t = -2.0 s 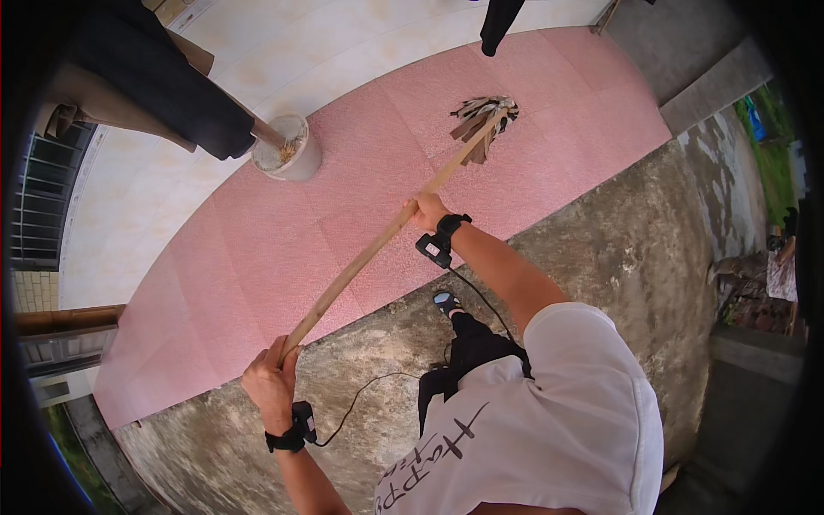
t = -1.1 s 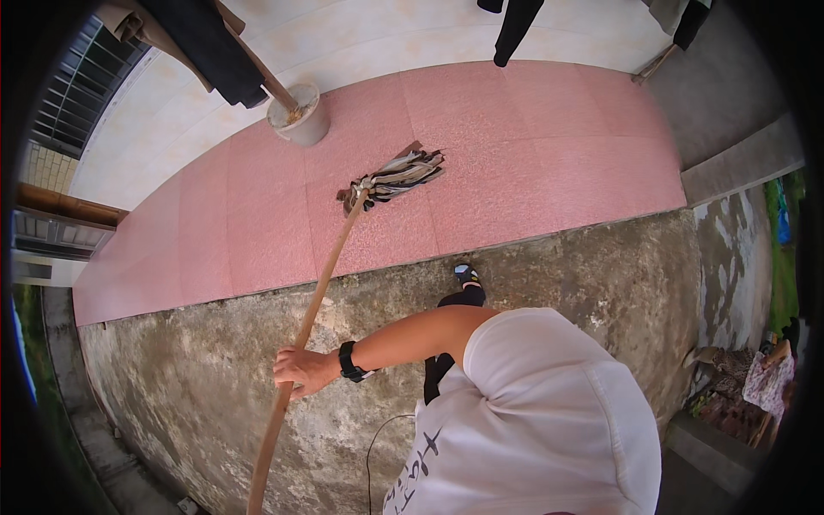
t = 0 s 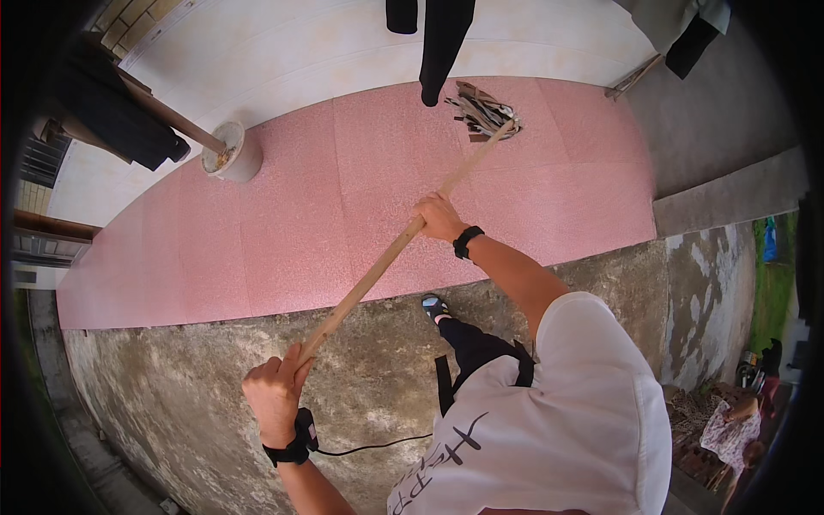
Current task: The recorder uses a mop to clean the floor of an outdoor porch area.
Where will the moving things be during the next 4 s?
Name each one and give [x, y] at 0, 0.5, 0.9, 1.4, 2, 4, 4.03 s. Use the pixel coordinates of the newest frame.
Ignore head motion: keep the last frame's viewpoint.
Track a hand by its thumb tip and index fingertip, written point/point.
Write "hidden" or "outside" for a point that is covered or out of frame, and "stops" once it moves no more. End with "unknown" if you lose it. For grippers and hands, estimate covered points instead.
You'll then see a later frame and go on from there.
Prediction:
wooden-handled rag mop: [408, 233] [427, 409] [415, 428] [479, 256] [613, 150] [588, 154] [594, 153]
left hand: [308, 359]/[293, 344] outside outside outside [610, 187]/[606, 205] [573, 214]/[569, 232] [576, 209]/[571, 227]
right hand: [422, 219]/[422, 216] [408, 378]/[421, 368] [411, 459]/[408, 456] [452, 309]/[452, 305] [587, 150]/[586, 147] [568, 153]/[566, 152] [574, 154]/[572, 153]

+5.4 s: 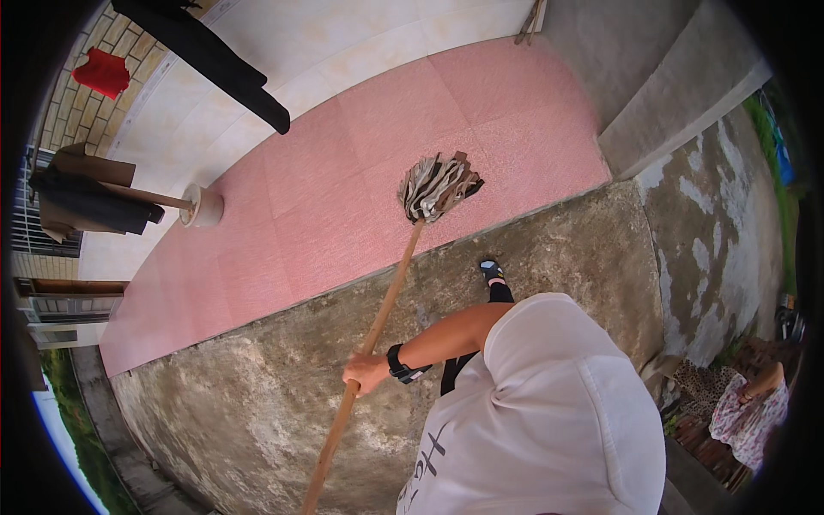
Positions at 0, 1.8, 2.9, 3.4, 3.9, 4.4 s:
wooden-handled rag mop: [371, 340] [400, 312] [526, 185] [416, 330] [354, 351] [421, 264]
left hand: outside outside [260, 252]/[250, 297] outside unknown
right hand: [361, 388]/[365, 376] [373, 351]/[377, 349] [519, 196]/[517, 195] [430, 317]/[427, 316] [354, 387]/[350, 387] [402, 312]/[395, 312]

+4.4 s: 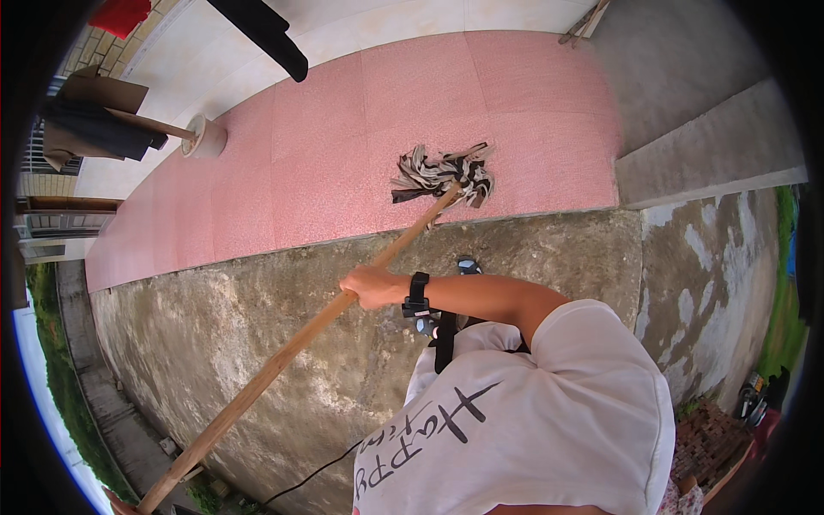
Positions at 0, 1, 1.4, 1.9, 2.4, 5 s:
wooden-handled rag mop: [384, 257] [331, 290] [232, 382] [186, 350] [159, 307] hidden
left hand: [107, 479]/[119, 489] [169, 390]/[173, 419] [176, 510]/outside [166, 480]/[174, 498] [111, 423]/[118, 440] unknown
right hand: [361, 295]/[354, 293] [412, 239]/[409, 239] [301, 320]/[297, 321] [227, 328]/[226, 329] [192, 303]/[190, 302] [66, 354]/[54, 343]

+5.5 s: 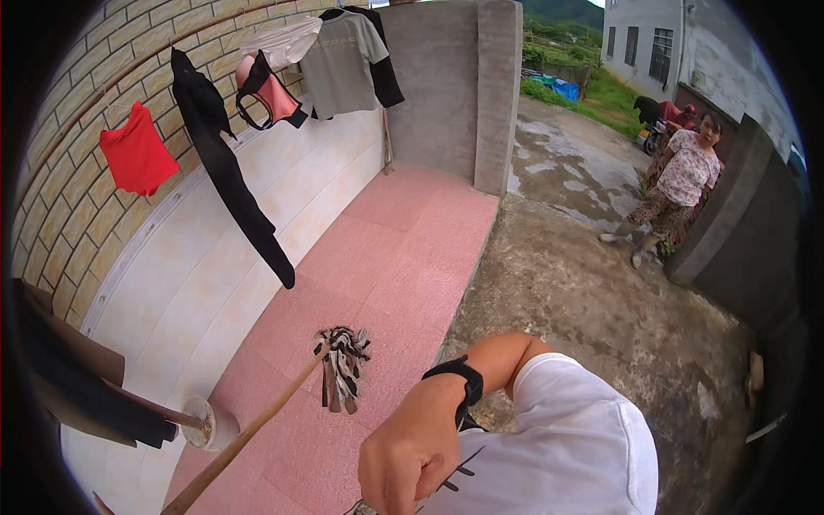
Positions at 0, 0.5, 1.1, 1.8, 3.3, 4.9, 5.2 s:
wooden-handled rag mop: hidden hidden [288, 474] [259, 386] outside outside outside
right hand: outside [346, 415]/[312, 408] [301, 461]/[297, 463] [268, 380]/[268, 381] outside outside outside

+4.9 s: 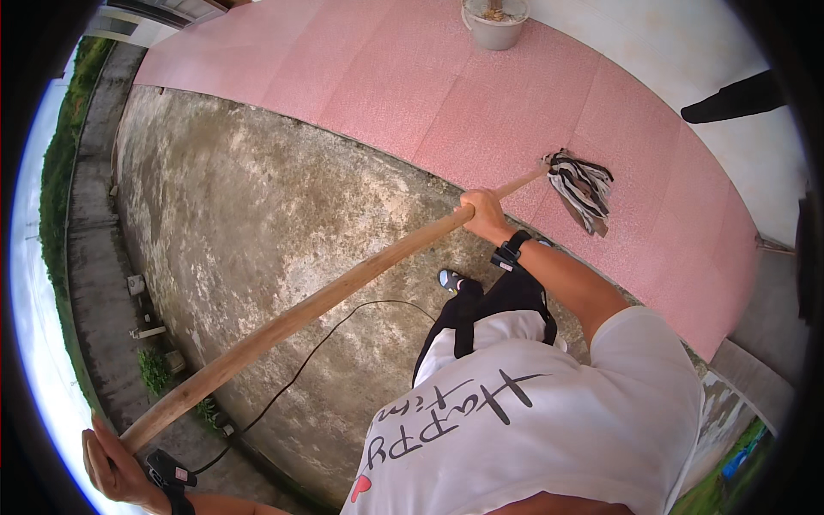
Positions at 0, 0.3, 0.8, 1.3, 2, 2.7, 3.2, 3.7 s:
wooden-handled rag mop: [451, 223] [359, 215] [369, 243] [525, 296] [604, 311] [331, 272] [317, 226] [322, 66]
right hand: [458, 207]/[473, 209] [367, 206]/[371, 203] [384, 237]/[387, 234] [541, 298]/[545, 293] [601, 302]/[602, 297] [356, 257]/[355, 250] [341, 215]/[339, 212] [346, 69]/[341, 61]

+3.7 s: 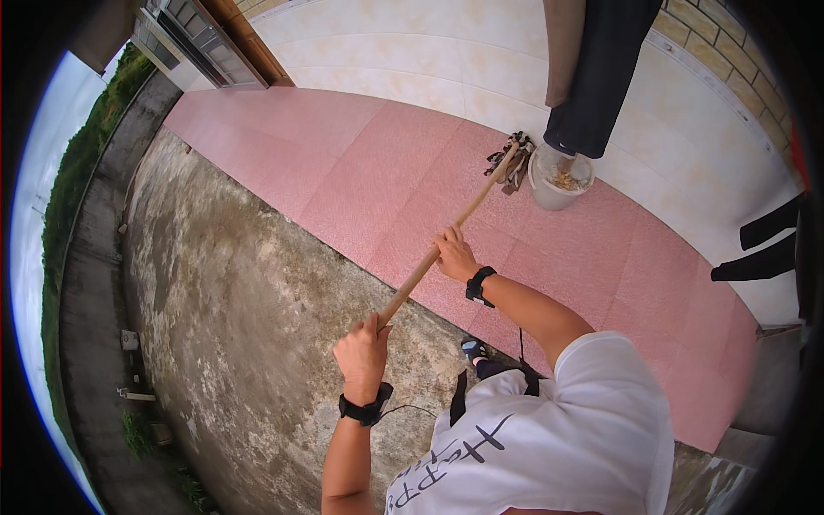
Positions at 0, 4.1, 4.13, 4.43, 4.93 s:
wooden-handled rag mop: [429, 260] [364, 221] [361, 218] [361, 196] [310, 124]
left hand: [386, 327]/[376, 316] [229, 142]/[228, 141] [231, 140]/[231, 138] [244, 129]/[242, 125] [206, 92]/[203, 91]
right hand: [441, 255]/[437, 244] [404, 236]/[413, 240] [404, 235]/[413, 242] [421, 227]/[413, 227] [363, 155]/[361, 154]

